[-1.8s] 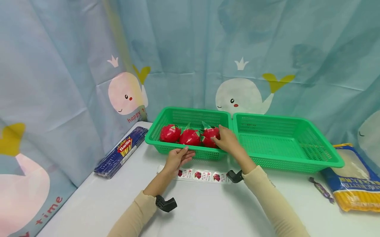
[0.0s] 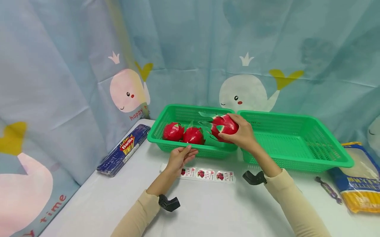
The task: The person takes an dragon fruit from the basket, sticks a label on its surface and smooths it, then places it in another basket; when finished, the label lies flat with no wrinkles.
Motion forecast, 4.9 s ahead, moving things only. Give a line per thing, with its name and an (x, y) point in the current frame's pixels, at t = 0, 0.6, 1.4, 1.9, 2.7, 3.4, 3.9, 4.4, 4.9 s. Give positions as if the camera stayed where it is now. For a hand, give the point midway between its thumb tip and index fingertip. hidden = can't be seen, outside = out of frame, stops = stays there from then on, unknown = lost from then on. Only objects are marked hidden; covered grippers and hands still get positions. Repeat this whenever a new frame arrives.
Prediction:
red dragon fruit: (224, 128) (234, 187) (225, 206) (229, 209) stops
dragon fruit sticker label: (224, 176) (224, 176) (224, 176) (224, 176) (222, 178) (224, 177) (223, 179) (226, 180) (234, 173)
left hand: (188, 147) (187, 147) (186, 147) (186, 147) (206, 168) (206, 170) (207, 172) (204, 171) (199, 166)
right hand: (220, 125) (229, 186) (219, 210) (227, 184) (222, 176) (217, 175) (214, 177) (218, 179) (229, 167)

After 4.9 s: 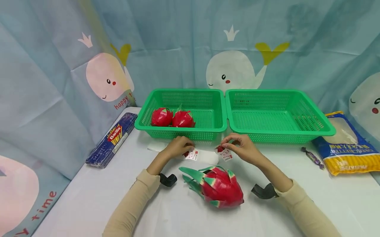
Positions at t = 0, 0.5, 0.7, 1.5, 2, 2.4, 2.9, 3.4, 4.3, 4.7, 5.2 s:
red dragon fruit: (220, 188) (220, 188) (220, 188) (220, 188) (220, 188) (227, 187) (224, 186) (220, 176) stops
dragon fruit sticker label: (224, 152) (225, 151) (226, 153) (237, 195) (234, 190) (234, 190) (231, 187) (224, 170) (222, 168) (222, 169) (224, 172)
left hand: (191, 148) (215, 144) (217, 149) (219, 193) (216, 190) (229, 188) (223, 191) (221, 185) (216, 177) (215, 179) (215, 185)
right hand: (219, 147) (218, 144) (219, 144) (238, 188) (234, 183) (234, 185) (238, 189) (227, 178) (225, 177) (225, 179) (221, 174)

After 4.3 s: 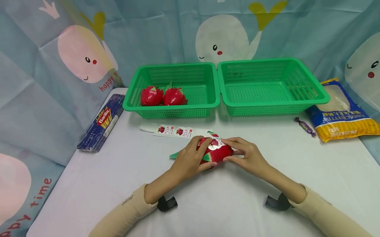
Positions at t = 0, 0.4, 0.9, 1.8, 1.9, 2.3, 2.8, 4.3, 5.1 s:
red dragon fruit: (214, 151) (215, 152) (213, 152) (212, 158) (213, 158) (234, 118) (283, 82) (286, 91) (286, 91)
dragon fruit sticker label: (216, 144) (216, 145) (218, 147) (221, 157) (222, 158) (248, 123) (288, 84) (289, 94) (289, 94)
left hand: (210, 152) (209, 155) (209, 160) (161, 109) (161, 108) (161, 109) (161, 109) (159, 109) (154, 109)
right hand: (220, 152) (219, 153) (215, 149) (198, 150) (199, 150) (229, 105) (287, 64) (240, 75) (166, 98)

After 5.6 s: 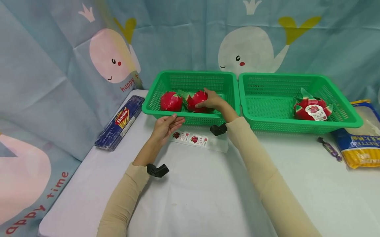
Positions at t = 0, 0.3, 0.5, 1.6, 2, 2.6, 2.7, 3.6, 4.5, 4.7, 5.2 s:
red dragon fruit: (199, 101) (201, 101) (202, 101) (226, 155) (219, 171) stops
white label backing strip: (194, 140) (194, 140) (194, 140) (194, 140) (194, 140) (194, 140) (194, 140) (206, 144) (205, 144) (204, 144) (202, 147)
dragon fruit sticker label: (199, 140) (199, 140) (199, 140) (199, 140) (199, 140) (199, 140) (199, 141) (212, 145) (216, 142) (219, 139) (228, 144)
left hand: (173, 115) (174, 115) (173, 116) (174, 115) (174, 116) (188, 128) (189, 130) (197, 140) (195, 139) (192, 138) (212, 139)
right hand: (196, 96) (199, 97) (200, 96) (228, 151) (221, 172) (217, 144) (216, 146) (223, 143) (213, 138) (219, 133) (224, 138)

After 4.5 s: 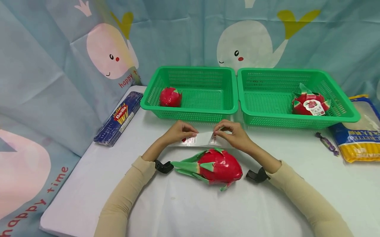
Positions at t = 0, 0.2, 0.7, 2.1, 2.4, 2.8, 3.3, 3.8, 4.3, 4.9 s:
dragon fruit sticker label: (214, 138) (217, 134) (226, 140) (230, 166) (228, 167) (227, 167) (223, 159) (223, 160) (226, 168) (227, 167)
left hand: (193, 135) (191, 134) (210, 134) (213, 168) (223, 169) (220, 174) (222, 172) (222, 177) (210, 165) (169, 110)
right hand: (211, 133) (216, 128) (221, 133) (231, 158) (232, 162) (230, 166) (226, 168) (227, 170) (212, 151) (201, 159)

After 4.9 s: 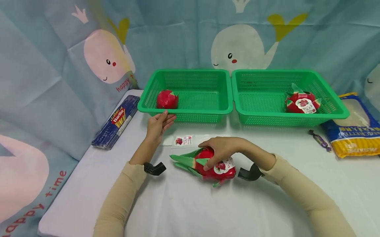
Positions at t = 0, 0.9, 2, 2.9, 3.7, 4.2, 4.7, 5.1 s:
red dragon fruit: (214, 164) (244, 120) (271, 103) stops
red dragon fruit: (167, 100) (167, 100) (167, 100) (167, 100) (176, 100) (185, 100) (186, 83) (211, 149)
dragon fruit sticker label: (224, 166) (258, 124) (277, 106) (274, 103) stops
left hand: (165, 112) (164, 111) (164, 111) (156, 95) (168, 98) (178, 99) (179, 86) (206, 148)
right hand: (198, 159) (237, 108) (272, 93) (276, 100) (279, 119) stops

